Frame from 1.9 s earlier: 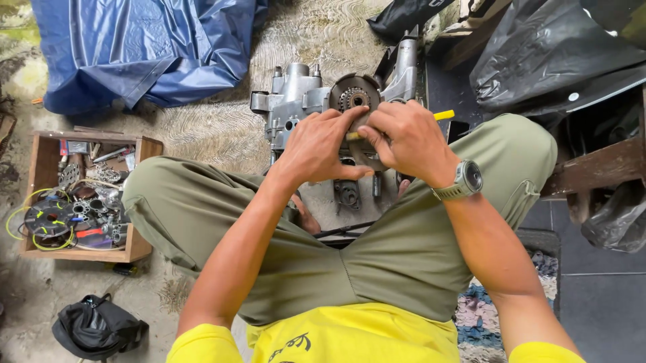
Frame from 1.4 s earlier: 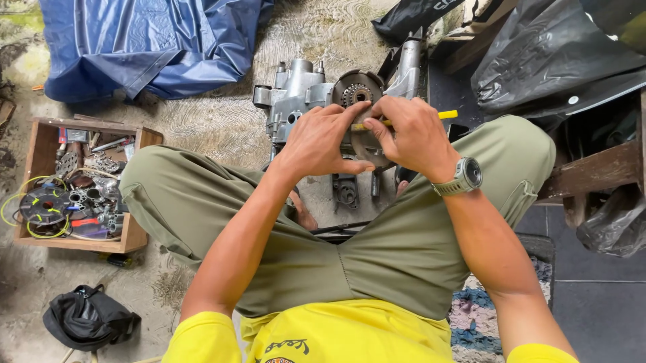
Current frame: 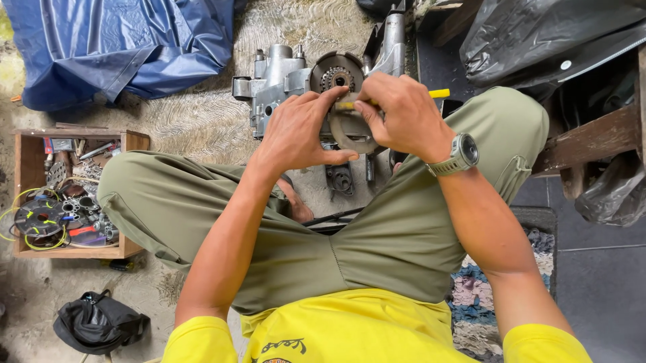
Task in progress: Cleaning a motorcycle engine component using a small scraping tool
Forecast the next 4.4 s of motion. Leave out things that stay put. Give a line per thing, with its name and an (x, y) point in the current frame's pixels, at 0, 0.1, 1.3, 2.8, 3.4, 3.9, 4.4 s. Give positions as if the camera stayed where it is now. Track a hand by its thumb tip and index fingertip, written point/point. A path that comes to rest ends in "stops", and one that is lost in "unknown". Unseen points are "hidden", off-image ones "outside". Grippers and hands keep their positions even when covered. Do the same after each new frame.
right hand: (357, 102)/(363, 104) (358, 102)/(366, 104) (359, 105)/(361, 102) (364, 106)/(370, 85) (368, 95)/(372, 81) (352, 109)/(354, 110) (354, 108)/(364, 107)

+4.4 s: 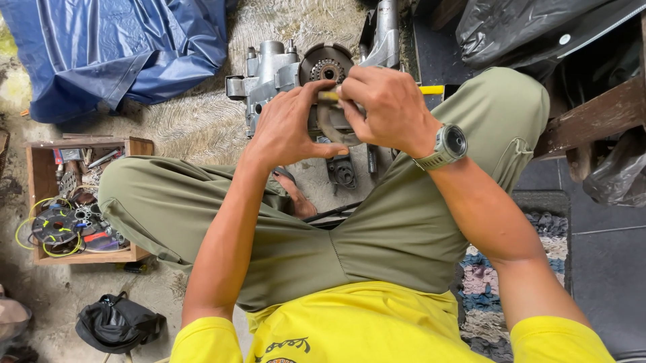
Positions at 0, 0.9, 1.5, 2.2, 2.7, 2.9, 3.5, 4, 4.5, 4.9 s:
right hand: (343, 100)/(352, 98) (342, 108)/(350, 104) (343, 102)/(352, 102) (343, 106)/(350, 103) (343, 110)/(352, 111) (342, 108)/(352, 108) (345, 102)/(353, 102) (343, 109)/(354, 107) (344, 108)/(356, 105) (339, 103)/(351, 107)

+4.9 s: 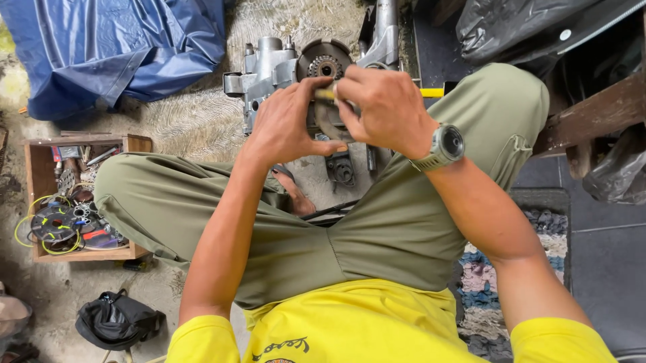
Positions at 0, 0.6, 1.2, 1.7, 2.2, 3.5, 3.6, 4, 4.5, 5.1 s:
right hand: (337, 100)/(349, 104) (337, 101)/(345, 108) (336, 108)/(345, 108) (340, 100)/(351, 100) (341, 104)/(350, 101) (340, 109)/(347, 106) (341, 108)/(348, 106) (341, 110)/(349, 109) (341, 114)/(350, 113) (342, 103)/(349, 100)

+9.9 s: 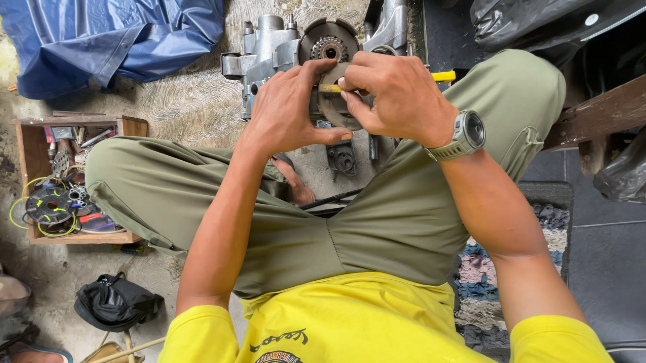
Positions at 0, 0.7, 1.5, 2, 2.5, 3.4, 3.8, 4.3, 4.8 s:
right hand: (347, 92)/(354, 90) (350, 90)/(355, 88) (352, 87)/(356, 86) (352, 87)/(357, 85) (352, 88)/(359, 86) (354, 85)/(360, 83) (354, 81)/(359, 78) (350, 84)/(355, 81) (352, 87)/(357, 83)

